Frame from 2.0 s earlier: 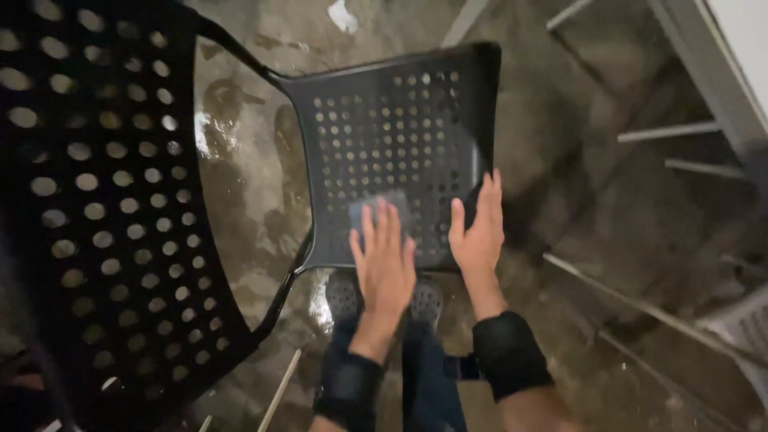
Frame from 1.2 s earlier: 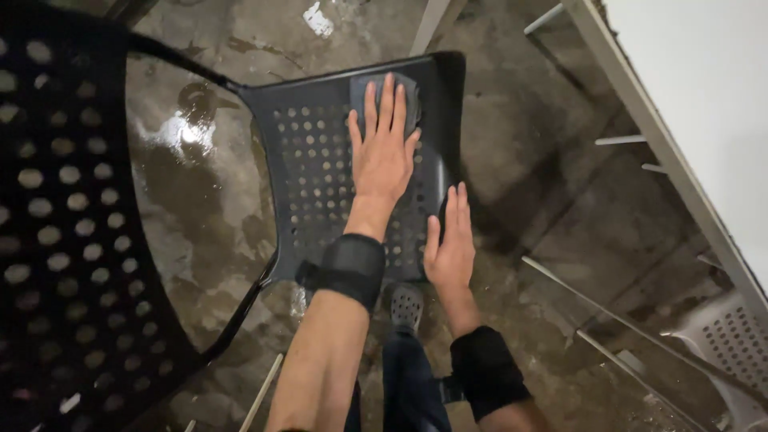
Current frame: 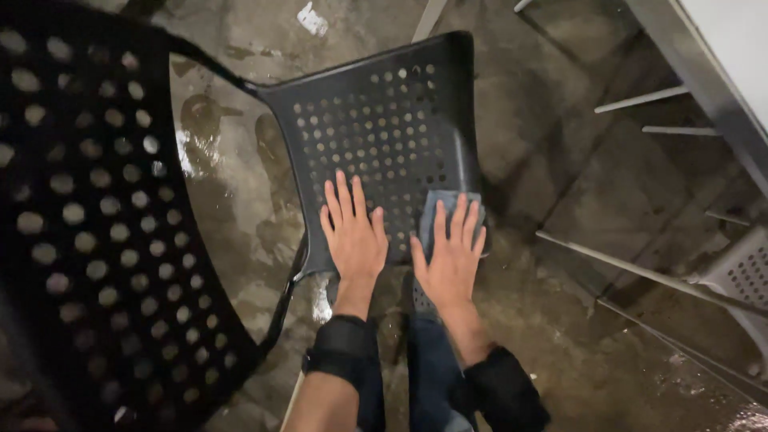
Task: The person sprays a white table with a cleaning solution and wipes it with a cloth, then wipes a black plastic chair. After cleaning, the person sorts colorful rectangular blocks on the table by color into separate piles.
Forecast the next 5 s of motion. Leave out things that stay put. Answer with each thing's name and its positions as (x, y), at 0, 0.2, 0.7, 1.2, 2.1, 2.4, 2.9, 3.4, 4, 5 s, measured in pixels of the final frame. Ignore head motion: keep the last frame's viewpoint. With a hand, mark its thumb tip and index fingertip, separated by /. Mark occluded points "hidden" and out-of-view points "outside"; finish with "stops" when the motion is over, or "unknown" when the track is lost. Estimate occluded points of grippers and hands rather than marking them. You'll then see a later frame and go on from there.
black perforated plastic chair: (330, 180) (330, 180) (330, 180) (330, 180) (330, 180) (343, 209) (405, 213) (541, 255) (596, 286) outside
blue-gray cloth: (452, 216) (455, 209) (460, 110) (467, 229) (407, 316) (411, 408) outside outside outside outside
left hand: (378, 213)/(354, 182) (377, 216)/(355, 186) (378, 219)/(354, 187) (376, 218)/(352, 187) (243, 350)/(158, 303) (188, 269)/(163, 250) (302, 292)/(282, 267) (463, 327)/(410, 294) (579, 325)/(503, 288) outside
right hand: (411, 241)/(441, 205) (415, 224)/(446, 193) (438, 126)/(471, 87) (451, 243)/(475, 214) (429, 312)/(443, 289) (403, 405)/(435, 367) outside outside outside outside

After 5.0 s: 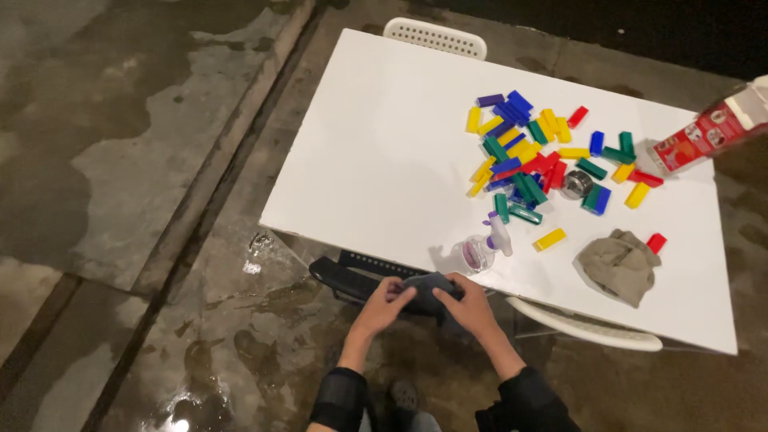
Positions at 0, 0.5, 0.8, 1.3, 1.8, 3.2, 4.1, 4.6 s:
blue-gray cloth: (426, 290) (391, 271) (372, 248) (385, 249) (481, 266) (510, 249) stops
clear spray bottle with purple nozzle: (482, 246) (482, 246) (482, 246) (475, 251) (558, 265) (596, 279) stops
yellow block: hidden hidden hidden (472, 194) (472, 194) (472, 194) (477, 179) (392, 142)
green block: hidden hidden hidden (522, 197) (522, 197) (522, 197) (517, 180) (451, 157)
left hand: (411, 292)/(403, 284) (396, 267)/(394, 261) (376, 234)/(375, 224) (393, 232)/(392, 227) (499, 246)/(488, 237) (502, 227)/(489, 229) (467, 194)/(461, 186) (385, 162)/(381, 159)
right hand: (436, 292)/(441, 282) (453, 269)/(451, 276) (477, 272)/(495, 271) (476, 252)/(495, 240) (559, 266)/(576, 259) (591, 300)/(582, 316) (512, 187)/(527, 180) (451, 178)/(459, 176)

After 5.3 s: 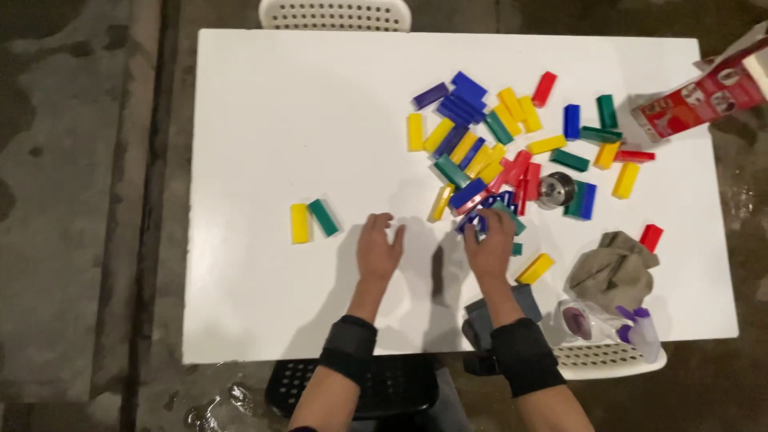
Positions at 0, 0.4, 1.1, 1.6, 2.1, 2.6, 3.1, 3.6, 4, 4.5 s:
yellow block: (442, 202) (451, 203) (316, 215) stops
green block: (509, 218) (518, 216) (350, 221) (342, 217) stops
bunch of blue and red blocks: (470, 198) (470, 198) (470, 198) (470, 198) (468, 203) (448, 207) (344, 196) (306, 195) (301, 189) (295, 200)
bunch of three blue blocks: (499, 204) (499, 204) (499, 204) (499, 204) (497, 205) (491, 205) (409, 197) (338, 180) (328, 168) (328, 177)
green block: (480, 248) (480, 248) (480, 248) (480, 248) (480, 248) (480, 248) (480, 248) (480, 248) (480, 248) (456, 242)
left hand: (401, 227)/(391, 220) (442, 219)/(437, 214) (323, 234)/(314, 235) (421, 227)/(410, 218) (469, 224)/(457, 196) (446, 228)/(437, 212) (348, 214)/(332, 205) (291, 203)/(284, 191) (299, 197)/(283, 185) (404, 228)/(395, 233)
right hand: (469, 226)/(480, 211) (516, 230)/(528, 211) (350, 241)/(360, 222) (469, 217)/(478, 211) (482, 225)/(496, 218) (483, 223)/(497, 217) (409, 215)/(419, 207) (346, 195)/(356, 184) (347, 195)/(351, 170) (448, 217)/(447, 214)

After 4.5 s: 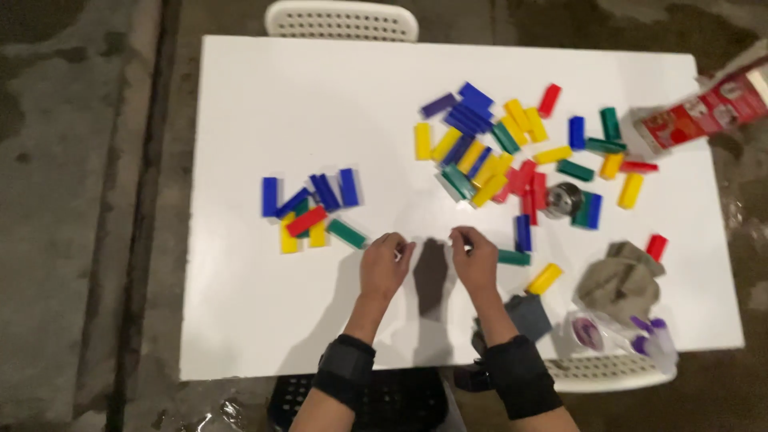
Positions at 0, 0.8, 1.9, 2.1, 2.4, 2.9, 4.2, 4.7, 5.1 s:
green block: (460, 256) (423, 250) (325, 257) stops
green block: (512, 258) (468, 254) (368, 245) stops
blue block: (523, 233) (523, 233) (523, 236) (523, 237) (484, 230) (373, 218) (367, 203) stops
green block: (458, 181) (458, 181) (458, 181) (461, 182) (427, 199) (341, 213) (350, 200) stops
green block: (450, 186) (450, 186) (450, 186) (450, 186) (450, 186) (450, 186) (427, 190) (303, 161) (305, 161)
yellow block: (487, 191) (487, 191) (487, 191) (487, 191) (487, 191) (487, 191) (461, 181) (370, 160) (354, 158)
left hand: (413, 245)/(403, 250) (424, 266)/(419, 261) (458, 215)/(446, 215) (462, 192)/(451, 198) (427, 213)/(422, 213) (347, 223)/(336, 225) (430, 200)/(420, 193) (315, 178)/(304, 167) (359, 179)/(351, 163)
right hand: (456, 233)/(455, 231) (466, 262)/(478, 253) (516, 248)/(535, 234) (520, 249)/(530, 242) (482, 242)/(490, 234) (375, 236)/(382, 221) (456, 182)/(470, 162) (363, 167)/(377, 147) (408, 173)/(411, 174)

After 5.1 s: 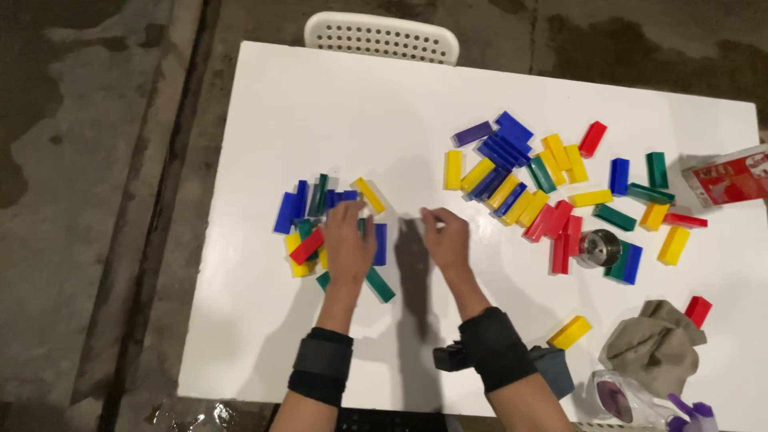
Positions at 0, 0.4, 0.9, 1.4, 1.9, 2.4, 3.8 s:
blue block: (482, 184) (482, 184) (471, 190) (476, 186) (428, 221) (318, 270) (306, 269)
dark purple block: (493, 184) (493, 184) (490, 188) (490, 197) (468, 226) (339, 272) (329, 262)
blue block: (510, 199) (510, 199) (510, 199) (510, 199) (510, 199) (510, 199) (480, 206)
yellow block: (569, 332) (569, 332) (569, 332) (569, 332) (569, 332) (569, 332) (538, 274)
left hand: (367, 219)/(360, 202) (457, 216)/(459, 198) (459, 209)/(462, 205) (477, 200)/(473, 168) (428, 218)/(411, 198) (309, 287)/(291, 268) (475, 226)/(466, 225)
right hand: (422, 212)/(425, 212) (486, 206)/(491, 194) (485, 208)/(489, 204) (490, 217)/(495, 212) (473, 254)/(477, 245) (353, 302)/(353, 286) (534, 275)/(552, 263)

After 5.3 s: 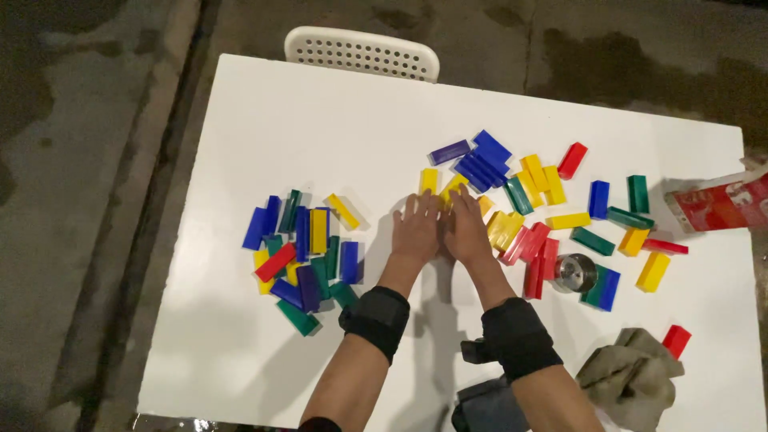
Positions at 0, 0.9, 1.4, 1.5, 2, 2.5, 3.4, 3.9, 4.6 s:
yellow block: (428, 184) (324, 183) stops
yellow block: (454, 190) (373, 196) stops
dark purple block: (450, 152) (450, 152) (429, 148) (424, 148) (363, 157) (308, 182) (319, 202) stops
cluster of blue blocks: (484, 161) (478, 152) (481, 148) (480, 145) (454, 148) (365, 195) (346, 230) stops
yellow block: (484, 206) (484, 206) (484, 206) (484, 206) (484, 206) (484, 206) (484, 206) (444, 228) (364, 231)
bunch of yellow blocks: (504, 229) (504, 229) (504, 229) (504, 229) (504, 229) (504, 229) (504, 229) (504, 229) (463, 227)
left hand: (432, 230)/(437, 196) (417, 191)/(417, 168) (430, 190)/(427, 157) (426, 189)/(420, 157) (372, 191)/(361, 165) (331, 223)/(310, 192) (451, 257)/(457, 232) (450, 256)/(444, 235) (378, 249)/(361, 234)
right hand: (448, 222)/(453, 192) (460, 183)/(464, 173) (467, 180)/(484, 155) (466, 173)/(484, 145) (442, 177)/(459, 145) (355, 227)/(376, 188) (492, 248)/(502, 237) (472, 258)/(486, 235) (441, 242)/(467, 221)

